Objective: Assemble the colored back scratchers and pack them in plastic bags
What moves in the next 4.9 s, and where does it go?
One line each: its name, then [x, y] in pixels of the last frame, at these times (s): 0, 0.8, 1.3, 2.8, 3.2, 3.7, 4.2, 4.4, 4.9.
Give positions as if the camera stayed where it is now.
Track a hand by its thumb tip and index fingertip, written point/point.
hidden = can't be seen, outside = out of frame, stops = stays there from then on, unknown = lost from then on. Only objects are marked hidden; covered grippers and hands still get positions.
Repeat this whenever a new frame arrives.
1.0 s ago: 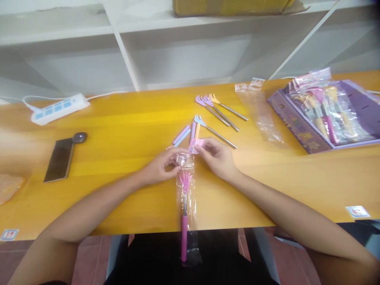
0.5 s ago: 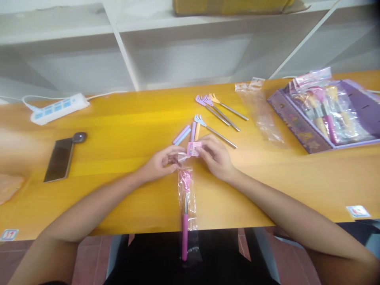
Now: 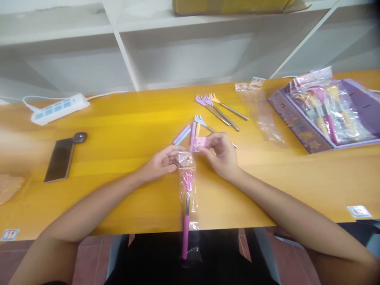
small pink label card: [200, 144] [189, 152] [188, 160] [188, 161] [187, 163] stops
left hand: [178, 169]/[186, 151] [179, 169]/[189, 150] [179, 170]/[189, 149] [179, 170]/[190, 150] [182, 172]/[189, 150] [184, 174]/[188, 165] [184, 169]/[187, 166] stops
right hand: [198, 149]/[205, 141] [197, 152]/[191, 148] [197, 156]/[189, 155] [197, 151]/[195, 143] [193, 161]/[190, 159] [191, 172]/[186, 170] [188, 168]/[189, 159] [185, 169]/[190, 166] [187, 169]/[194, 171]

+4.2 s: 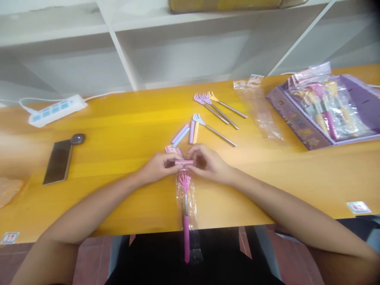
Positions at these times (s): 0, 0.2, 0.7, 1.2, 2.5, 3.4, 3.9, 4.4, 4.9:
pink back scratcher in clear plastic bag: [186, 209] [185, 209] [185, 209] [183, 209] hidden [323, 105] stops
small pink label card: [184, 163] [184, 162] [183, 163] [179, 163] hidden [321, 72] [316, 70] stops
left hand: [183, 169]/[186, 165] [183, 168]/[184, 165] [182, 169]/[183, 166] [178, 166]/[179, 163] [175, 159]/[179, 174] [175, 160]/[180, 175] [177, 164]/[180, 177] [169, 161]/[172, 166] [173, 169]/[175, 175]
right hand: [187, 167]/[188, 159] [184, 168]/[189, 166] [186, 168]/[193, 170] [189, 192]/[191, 191] unknown

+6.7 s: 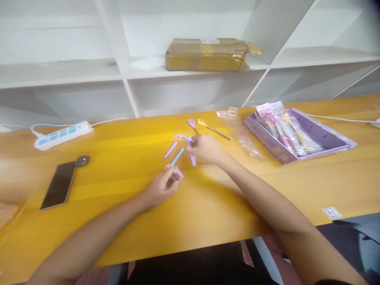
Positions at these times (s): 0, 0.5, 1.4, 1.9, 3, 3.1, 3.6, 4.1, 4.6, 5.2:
purple claw with telescopic metal rod: [191, 140] [218, 161] [228, 154] [223, 154] stops
purple handle grip: [193, 158] [183, 179] [187, 179] stops
left hand: [178, 182]/[180, 181] [186, 186]/[184, 190] [184, 182]/[191, 176] [185, 181]/[191, 173] stops
right hand: [186, 148]/[192, 152] [197, 164]/[200, 175] [235, 139]/[221, 153] [224, 142]/[215, 155] [224, 143]/[216, 157] stops

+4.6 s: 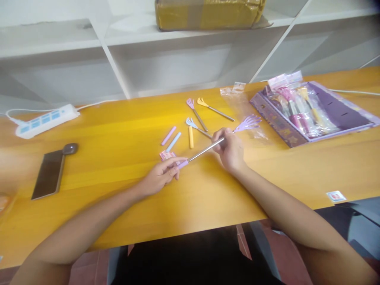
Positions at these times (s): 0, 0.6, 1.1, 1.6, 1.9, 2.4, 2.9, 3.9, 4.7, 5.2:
purple claw with telescopic metal rod: [223, 139] [223, 139] [223, 139] [222, 139] [222, 139] [217, 144] [209, 149] [200, 143] [191, 152] [188, 156]
purple handle grip: [181, 165] [181, 165] [181, 165] [181, 165] [181, 165] [179, 165] [177, 166] [172, 164] [170, 166] [169, 166]
left hand: [179, 168]/[186, 160] [180, 167]/[186, 160] [180, 168]/[186, 161] [180, 168]/[186, 160] [179, 168]/[186, 160] [177, 168]/[184, 163] [178, 168]/[181, 167] [174, 164]/[176, 165] [175, 165]/[176, 167] [176, 165]/[176, 168]
right hand: [227, 127]/[215, 142] [228, 127]/[214, 142] [227, 126]/[215, 142] [226, 127]/[214, 142] [227, 127]/[214, 142] [219, 135]/[207, 148] [210, 141]/[197, 154] [216, 129]/[214, 134] [202, 143]/[200, 149] [197, 149]/[195, 153]

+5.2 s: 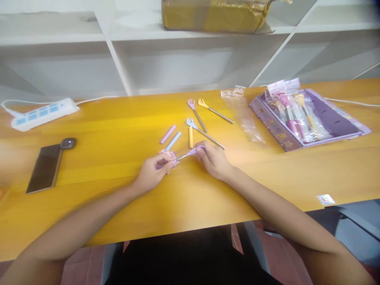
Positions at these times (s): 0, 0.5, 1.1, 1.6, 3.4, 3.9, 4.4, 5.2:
purple claw with telescopic metal rod: [188, 154] [198, 123] [175, 125] [170, 101] [214, 68] [214, 69] [195, 80] [174, 103]
purple handle grip: [169, 164] [168, 128] [153, 130] [121, 109] [56, 93] [56, 95] [116, 100] [129, 114]
left hand: [176, 163]/[176, 166] [173, 130]/[168, 135] [151, 129]/[149, 139] [121, 109]/[122, 118] [57, 94]/[65, 105] [63, 99]/[68, 106] [110, 99]/[111, 111] [121, 117]/[125, 128]
right hand: [198, 149]/[195, 153] [217, 128]/[223, 132] [191, 123]/[189, 128] [214, 92]/[205, 95] unknown

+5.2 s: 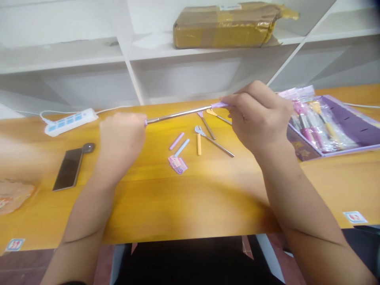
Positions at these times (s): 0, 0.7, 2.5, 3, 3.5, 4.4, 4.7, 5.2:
purple claw with telescopic metal rod: [184, 113] [175, 133] [187, 88] [217, 75] [216, 73] [207, 80] [178, 113] [176, 124]
purple handle grip: [144, 123] hidden [96, 98] [46, 93] [77, 97] [94, 101] [154, 120] [160, 127]
left hand: [137, 126]/[139, 135] [150, 136]/[151, 142] [97, 99]/[103, 109] [39, 78]/[49, 93] [77, 96]/[73, 109] [94, 101]/[96, 108] [147, 122]/[148, 129] [151, 128]/[151, 135]
right hand: [229, 98]/[219, 103] [183, 133]/[189, 135] [262, 69]/[265, 81] unknown

